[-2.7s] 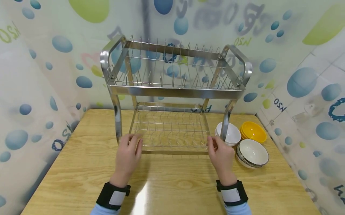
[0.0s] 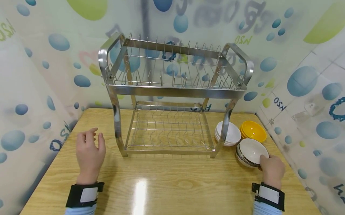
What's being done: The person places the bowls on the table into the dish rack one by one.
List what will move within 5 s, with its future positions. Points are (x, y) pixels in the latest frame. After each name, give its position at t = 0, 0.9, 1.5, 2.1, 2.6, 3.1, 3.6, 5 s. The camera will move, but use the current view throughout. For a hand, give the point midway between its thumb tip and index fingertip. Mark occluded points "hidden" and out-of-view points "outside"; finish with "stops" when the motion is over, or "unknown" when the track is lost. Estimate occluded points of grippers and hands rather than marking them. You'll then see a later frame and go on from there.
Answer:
white bowl with dark rim: (253, 151) (253, 152) (252, 151) (255, 145) (255, 144) (245, 142) (227, 143) (186, 141)
left hand: (95, 132) (99, 129) (106, 128) (113, 126) (127, 125) (141, 125) (150, 126) (164, 131)
right hand: (263, 159) (266, 153) (267, 147) (270, 141) (273, 141) (261, 137) (240, 134) (195, 130)

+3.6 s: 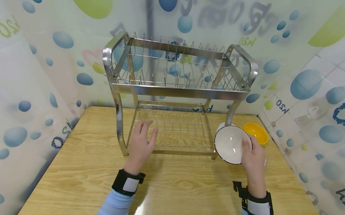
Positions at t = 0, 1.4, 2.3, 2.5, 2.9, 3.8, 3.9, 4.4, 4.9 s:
white bowl with dark rim: (232, 145) (190, 141) (178, 142) (177, 143) (176, 144) (175, 145) (175, 144) (170, 140) (166, 139)
left hand: (152, 126) (166, 131) (165, 131) (165, 131) (167, 131) (166, 132) (166, 132) (160, 130) (156, 128)
right hand: (243, 135) (197, 131) (184, 130) (183, 131) (182, 131) (180, 133) (180, 132) (192, 128) (214, 125)

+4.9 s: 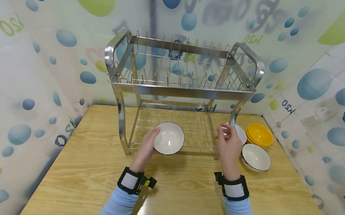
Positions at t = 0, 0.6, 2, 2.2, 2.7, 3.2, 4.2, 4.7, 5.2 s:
white bowl with dark rim: (169, 139) (166, 137) (162, 134) (162, 130) (162, 115) (159, 107) (156, 105) (157, 106) (159, 108)
left hand: (158, 128) (155, 127) (151, 123) (150, 118) (154, 104) (151, 97) (150, 96) (151, 99) (151, 100)
right hand: (217, 126) (229, 129) (222, 133) stops

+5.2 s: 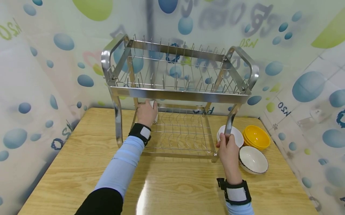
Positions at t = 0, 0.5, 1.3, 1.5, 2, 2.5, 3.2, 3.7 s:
white bowl with dark rim: (155, 111) (154, 111) (147, 111) stops
left hand: (149, 102) (149, 104) (160, 109) (160, 112) (156, 120) (145, 122) (125, 120) (113, 120)
right hand: (219, 135) (219, 135) (220, 134) (222, 133) (231, 134) (239, 136) (250, 143) (263, 149)

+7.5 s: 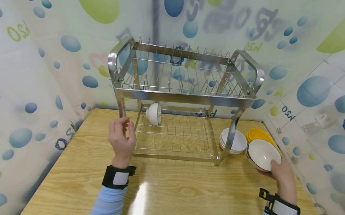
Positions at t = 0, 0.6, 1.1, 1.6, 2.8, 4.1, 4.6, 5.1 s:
white bowl with dark patterned rim: (264, 156) (263, 154) (256, 151) hidden (211, 146) (194, 144) (190, 145) (188, 145)
left hand: (127, 120) (141, 122) (151, 123) (155, 122) (171, 129) (179, 133) stops
right hand: (275, 157) (276, 154) (267, 149) unknown

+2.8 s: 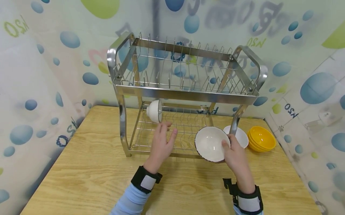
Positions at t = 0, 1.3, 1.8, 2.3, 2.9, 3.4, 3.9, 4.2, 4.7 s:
white bowl with dark patterned rim: (212, 144) (195, 142) (191, 143) (189, 143) (189, 143) (186, 143) (185, 143) (184, 141) (179, 137)
left hand: (172, 126) (179, 131) (178, 130) (177, 130) (178, 131) (176, 132) (175, 133) (172, 132) (166, 127)
right hand: (221, 138) (204, 134) (199, 135) (196, 135) (195, 135) (193, 134) (192, 135) (198, 132) (223, 127)

